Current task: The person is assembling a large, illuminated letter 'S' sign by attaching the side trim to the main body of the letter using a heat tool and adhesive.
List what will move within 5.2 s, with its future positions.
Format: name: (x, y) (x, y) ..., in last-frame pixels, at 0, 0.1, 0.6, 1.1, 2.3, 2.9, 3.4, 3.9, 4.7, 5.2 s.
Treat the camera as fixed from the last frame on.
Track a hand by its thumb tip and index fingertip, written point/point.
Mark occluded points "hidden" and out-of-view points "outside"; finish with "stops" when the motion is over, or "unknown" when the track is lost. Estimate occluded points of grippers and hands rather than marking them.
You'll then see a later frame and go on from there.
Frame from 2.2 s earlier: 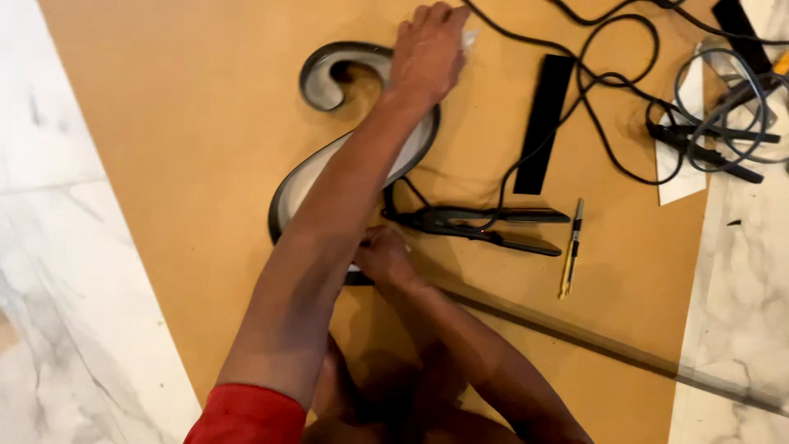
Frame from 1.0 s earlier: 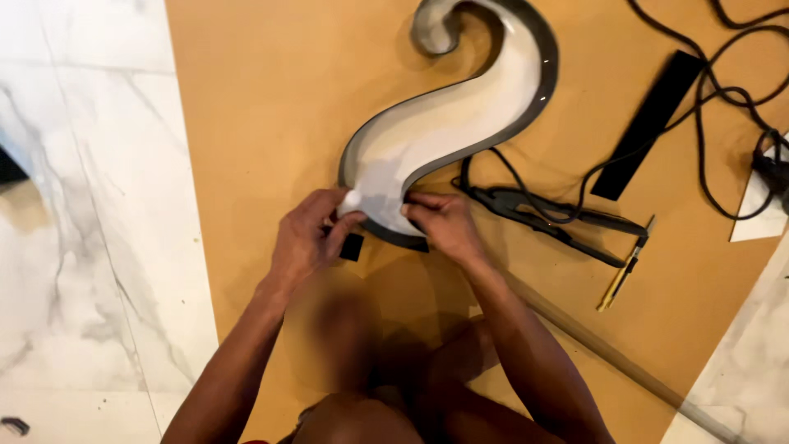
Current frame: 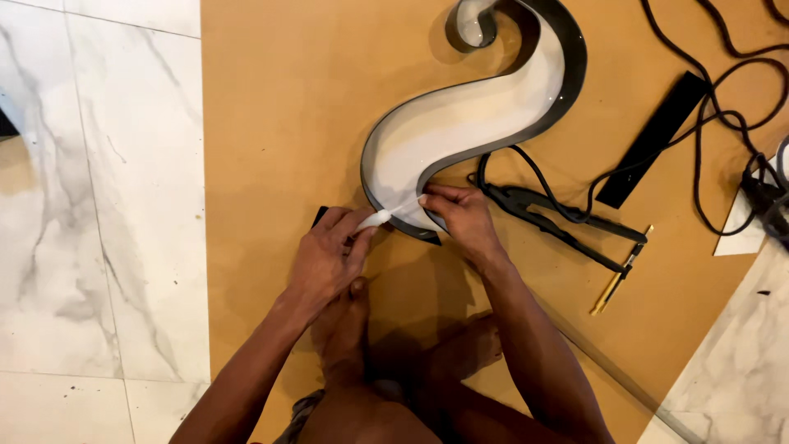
small white glue bottle: (375, 220) (376, 218) (391, 211) (390, 211) (394, 211) (394, 211) (396, 210) (396, 210) (360, 211) (339, 180)
left hand: (374, 230)/(374, 214) (374, 229)/(373, 212) (377, 223)/(378, 211) (375, 225)/(377, 213) (376, 223)/(377, 212) (376, 223)/(377, 213) (375, 223)/(377, 214) (375, 222)/(377, 213) (348, 223)/(345, 205) (336, 187)/(335, 178)
right hand: (412, 198)/(415, 187) (416, 196)/(419, 186) (418, 196)/(422, 185) (416, 198)/(425, 185) (416, 198)/(431, 189) (417, 197)/(432, 189) (416, 197)/(431, 190) (416, 197)/(432, 190) stops

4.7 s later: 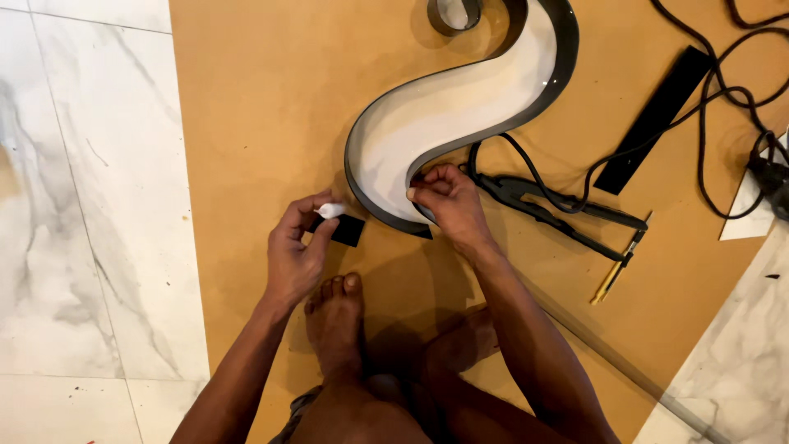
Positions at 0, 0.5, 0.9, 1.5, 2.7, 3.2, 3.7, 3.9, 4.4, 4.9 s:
small white glue bottle: (330, 211) (313, 178) (306, 179) (306, 176) (285, 196) (285, 196) (316, 189) (302, 200) (289, 129) (294, 125)
left hand: (333, 220)/(330, 201) (322, 182)/(319, 173) (324, 181)/(320, 168) (321, 191)/(299, 162) (371, 231)/(325, 174) (357, 235)/(353, 238) (343, 219)/(345, 216) (315, 201)/(319, 191) (299, 133)/(294, 118) (309, 133)/(292, 108)

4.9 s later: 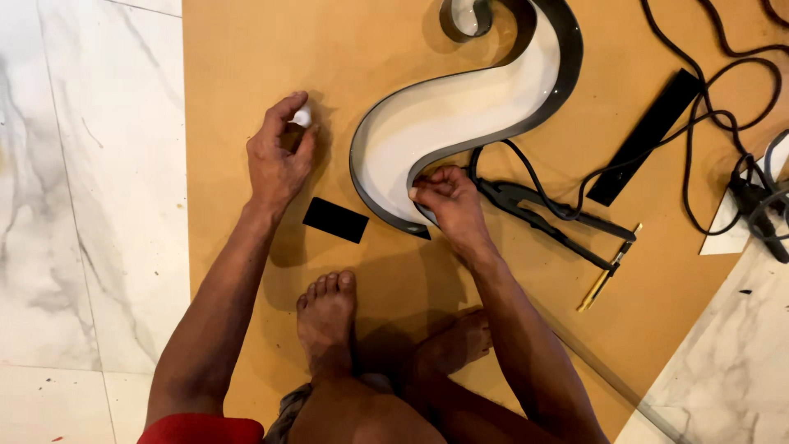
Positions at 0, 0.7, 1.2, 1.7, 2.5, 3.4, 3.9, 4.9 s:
long dark trim strip: (598, 366) (597, 359) (600, 344) (595, 336) stops
left hand: (315, 126)/(300, 100) (329, 188)/(318, 170) (400, 206)/(405, 159) (395, 206)/(404, 185) (399, 217)/(395, 179) (400, 224)/(391, 183) stops

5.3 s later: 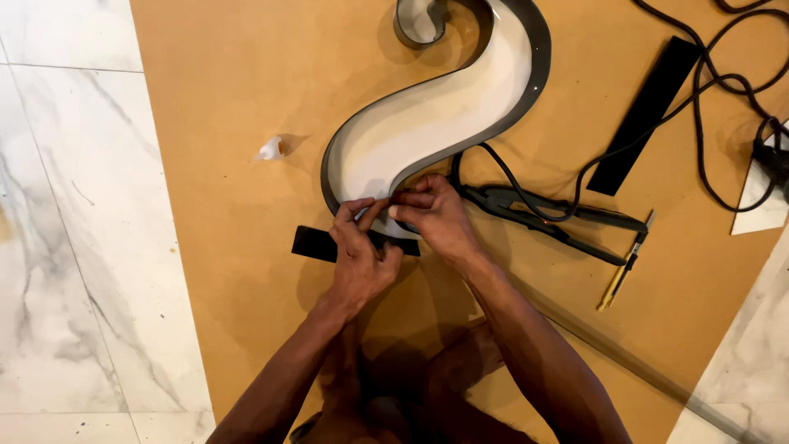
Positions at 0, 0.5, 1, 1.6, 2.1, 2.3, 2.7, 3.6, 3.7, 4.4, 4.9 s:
long dark trim strip: (604, 352) (602, 354) (606, 346) (606, 339) (603, 340) (604, 340) (605, 344) (604, 352) (601, 356) (591, 362) (596, 354)
right hand: (386, 209)/(411, 189) (382, 208)/(407, 188) (387, 207)/(411, 188) (386, 208)/(408, 189) (386, 207)/(408, 189) (386, 207)/(408, 188) (385, 208)/(406, 189) (380, 208)/(404, 188) (383, 211)/(407, 189) (385, 213)/(404, 196) (438, 271)/(434, 240)

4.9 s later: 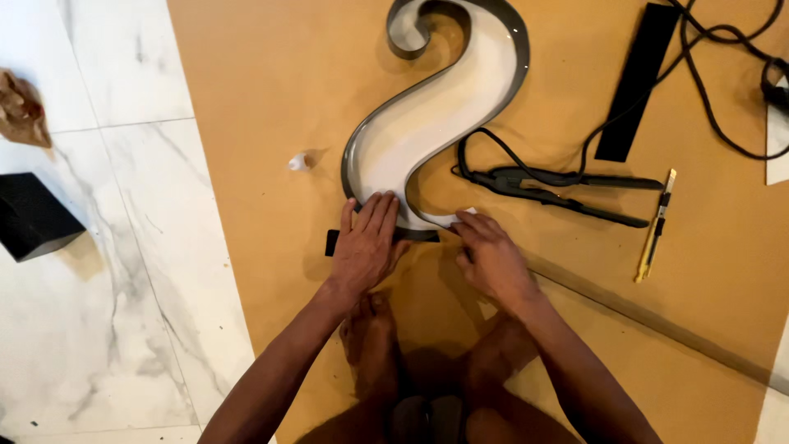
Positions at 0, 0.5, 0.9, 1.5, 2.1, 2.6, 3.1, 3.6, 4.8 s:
long dark trim strip: (629, 311) (627, 309) (626, 302) (620, 293) (621, 282) (621, 285) (624, 287) (625, 286) (620, 293)
left hand: (407, 240)/(397, 199) (407, 237)/(403, 198) (409, 245)/(402, 218) (395, 223)/(392, 231) (408, 230)/(440, 190) (419, 235)/(429, 196) (405, 238)/(433, 199) (414, 247)/(409, 214) (398, 225)/(407, 213)
right hand: (462, 254)/(453, 226) (470, 243)/(463, 233) (475, 242)/(464, 233) (468, 241)/(454, 229) (468, 238)/(457, 228) (467, 233)/(458, 227) (465, 230)/(459, 228) (463, 233)/(455, 225) (457, 240)/(448, 229)

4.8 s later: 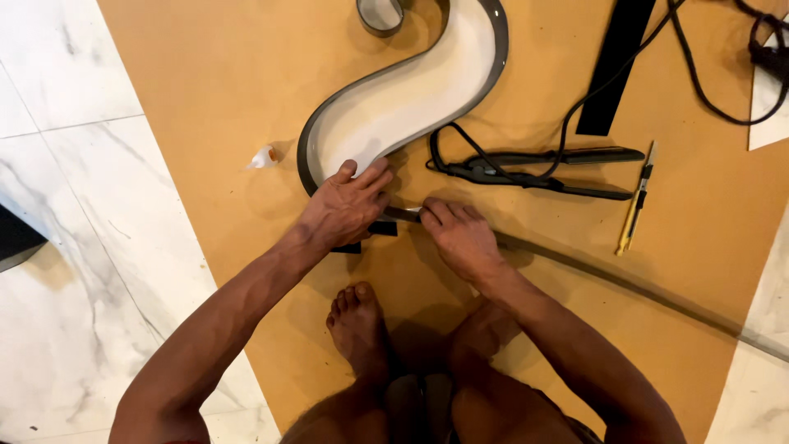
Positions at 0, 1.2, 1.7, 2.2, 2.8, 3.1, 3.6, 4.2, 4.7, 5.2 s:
white S-shaped letter with dark sides: (404, 100) (404, 100) (417, 97) stops
long dark trim strip: (595, 271) (627, 301) (623, 300) (626, 299) (621, 302) (630, 308) (601, 295) (593, 285) stops
black hair straightener: (540, 171) (540, 171) (545, 175) (626, 163) stops
yellow utility knife: (636, 199) (636, 199) (636, 199) (627, 194) (684, 217) (703, 228) stops
left hand: (371, 213)/(379, 201) (410, 216)/(400, 229) (403, 214)/(391, 229) (406, 214)/(394, 229) (407, 216)/(395, 231) (409, 212)/(400, 228) (402, 236)/(387, 237) (361, 193)/(402, 173) (361, 186)/(396, 169) (371, 188)/(405, 176)
right hand: (432, 225)/(423, 214) (419, 244)/(422, 213) (491, 189)/(472, 170) (569, 215)/(565, 205) (649, 227)/(671, 237) (571, 221)/(584, 207) (423, 219)/(418, 209) (408, 209)/(406, 207) stops

